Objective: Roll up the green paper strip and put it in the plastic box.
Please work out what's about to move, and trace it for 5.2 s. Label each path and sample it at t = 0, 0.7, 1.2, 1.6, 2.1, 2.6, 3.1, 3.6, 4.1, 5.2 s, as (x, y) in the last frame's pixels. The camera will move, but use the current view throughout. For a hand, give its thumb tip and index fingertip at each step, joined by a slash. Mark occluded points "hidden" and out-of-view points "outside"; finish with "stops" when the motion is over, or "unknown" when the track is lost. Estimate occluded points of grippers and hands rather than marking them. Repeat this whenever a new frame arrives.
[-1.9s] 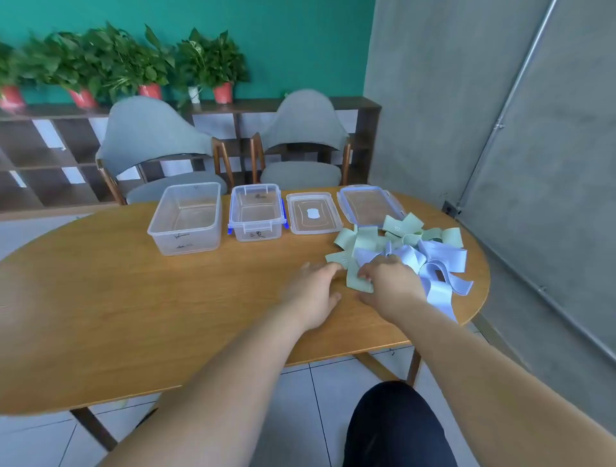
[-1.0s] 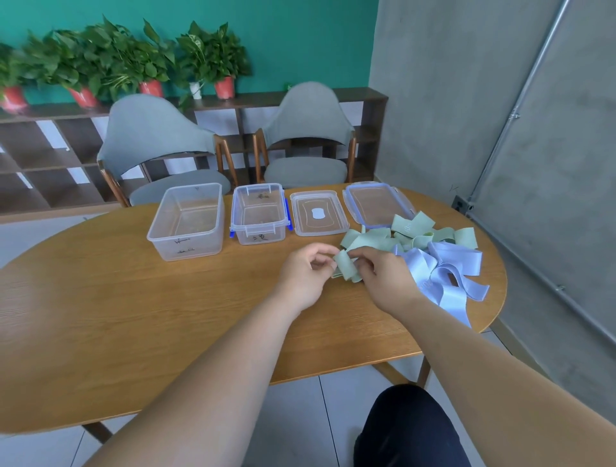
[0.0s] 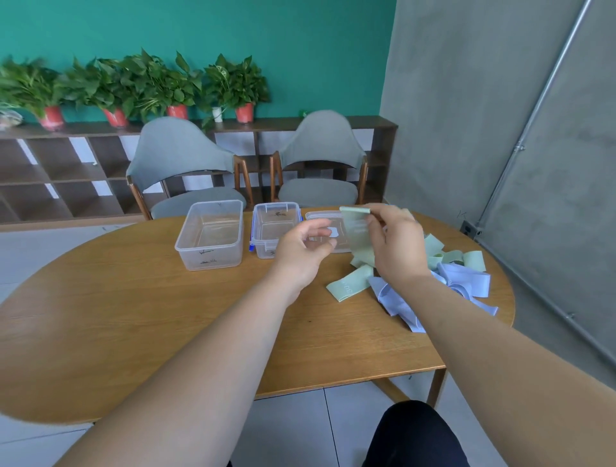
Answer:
green paper strip: (357, 234) (307, 255) (223, 291) (189, 311) (192, 315) (161, 331) (168, 327) (171, 318) (168, 317) (162, 322)
left hand: (334, 238)/(331, 218) (305, 240)/(305, 234) (209, 278)/(215, 286) (180, 287)/(185, 287) (143, 312)/(153, 309) (146, 300)/(143, 283) (135, 298)/(131, 283) (134, 299)/(126, 286) (136, 321)/(142, 306) (158, 370)/(161, 363)
right hand: (375, 218)/(364, 210) (330, 210)/(332, 209) (238, 272)/(247, 264) (224, 300)/(223, 299) (201, 302)/(195, 295) (183, 299)/(178, 292) (175, 292)/(168, 281) (183, 287)/(182, 280) (185, 309)/(176, 304) (187, 367)/(175, 365)

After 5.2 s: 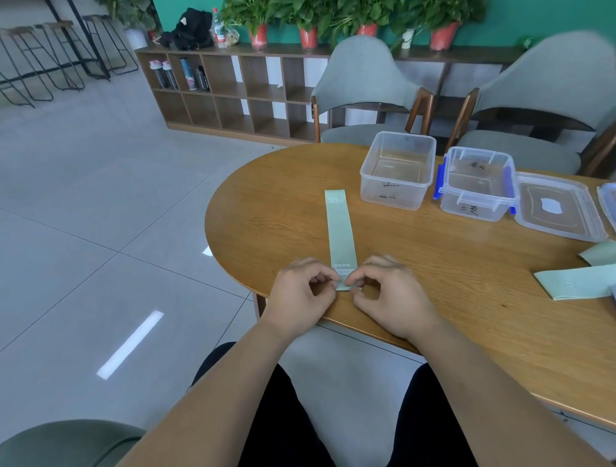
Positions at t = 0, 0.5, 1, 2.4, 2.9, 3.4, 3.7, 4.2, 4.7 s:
green paper strip: (341, 241) (341, 240) (339, 239) (339, 236) (339, 233) (339, 231) stops
left hand: (332, 283)/(338, 279) (331, 284)/(338, 279) (333, 280)/(336, 278) (332, 273)/(335, 269) (334, 269)/(335, 265) (331, 262)/(335, 257) (334, 267)/(332, 262) (333, 259)/(336, 258) (334, 263)/(333, 256)
right hand: (356, 293)/(348, 286) (354, 282)/(352, 279) (353, 277)/(352, 277) (357, 276)/(355, 270) (355, 271)/(354, 266) (355, 263)/(355, 264) (355, 268)/(357, 263) (355, 267)/(356, 257) (352, 260)/(353, 254)

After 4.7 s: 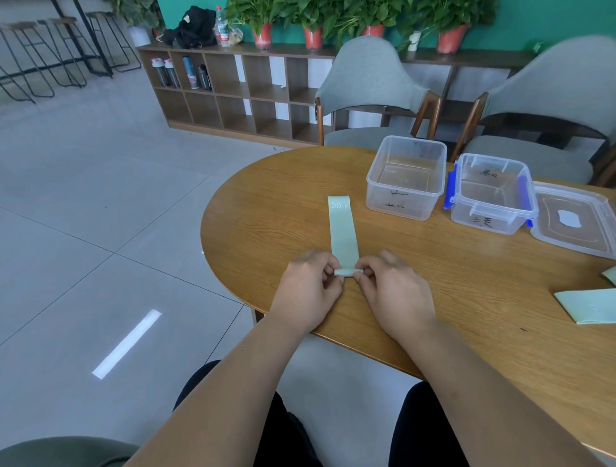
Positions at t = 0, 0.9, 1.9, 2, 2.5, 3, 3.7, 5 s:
left hand: (339, 277)/(337, 269) (341, 275)/(341, 270) (336, 278)/(339, 270) (336, 279)/(340, 271) (339, 273)/(340, 266) (339, 274)/(342, 268) (338, 276)/(340, 263) (341, 273)/(342, 258)
right hand: (358, 274)/(359, 268) (360, 275)/(358, 270) (363, 277)/(360, 268) (363, 279)/(360, 271) (364, 270)/(364, 269) (364, 274)/(363, 266) (368, 277)/(364, 263) (369, 271)/(365, 256)

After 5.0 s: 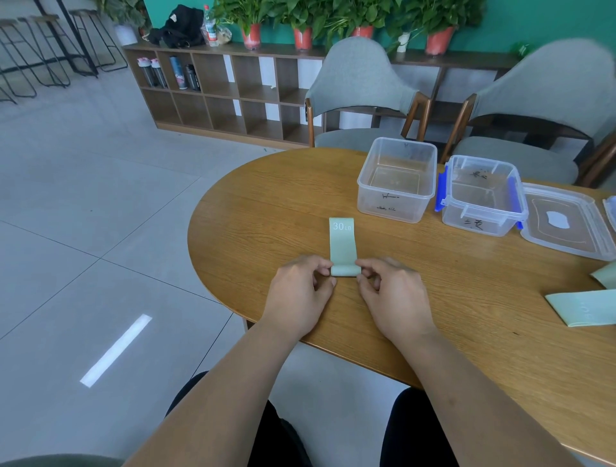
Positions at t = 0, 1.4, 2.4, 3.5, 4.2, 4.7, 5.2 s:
green paper strip: (344, 249) (344, 254) (347, 256) (349, 260) (348, 264) stops

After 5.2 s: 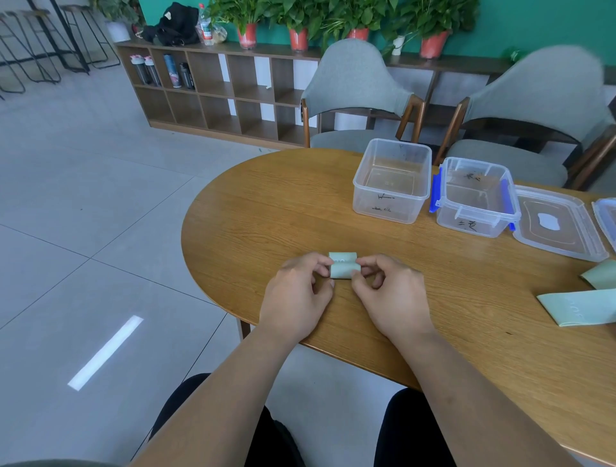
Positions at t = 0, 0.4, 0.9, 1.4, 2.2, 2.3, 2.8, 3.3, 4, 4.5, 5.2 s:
green paper strip: (345, 267) (345, 273) (342, 273) (346, 269) (377, 261) (383, 262) (438, 262) (443, 218) (480, 161) (486, 173) (457, 201)
left hand: (332, 281)/(334, 263) (337, 281)/(333, 268) (332, 285)/(335, 262) (339, 278)/(350, 258) (359, 258)/(367, 243) (367, 261)/(372, 244) (415, 266)/(414, 249) (425, 231)/(423, 220) (466, 180)/(466, 173) (455, 193)/(463, 165) (451, 204)/(459, 162)
right hand: (356, 274)/(356, 264) (353, 283)/(355, 266) (357, 272)/(358, 271) (361, 262)/(360, 267) (379, 265)/(374, 242) (386, 264)/(382, 243) (418, 256)/(424, 255) (431, 227)/(426, 212) (469, 171)/(468, 157) (480, 178)/(479, 166) (461, 207)/(455, 198)

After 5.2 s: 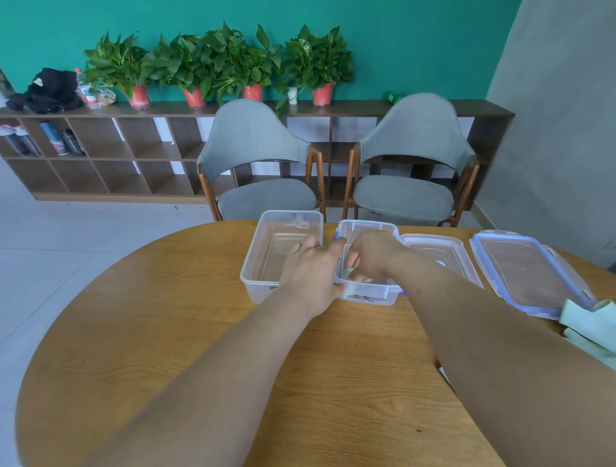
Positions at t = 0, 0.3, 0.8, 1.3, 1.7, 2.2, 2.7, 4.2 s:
left hand: (344, 282)/(341, 237) (347, 281)/(343, 241) (350, 282)/(343, 239) (350, 281)/(346, 238) (351, 282)/(347, 237) (351, 281)/(348, 237) (354, 284)/(351, 240) (477, 386)/(476, 327)
right hand: (355, 279)/(350, 269) (352, 279)/(345, 271) (354, 276)/(347, 271) (360, 272)/(349, 269) (357, 275)/(356, 272) (360, 274)/(353, 272) (374, 265)/(371, 261) (519, 351)/(493, 343)

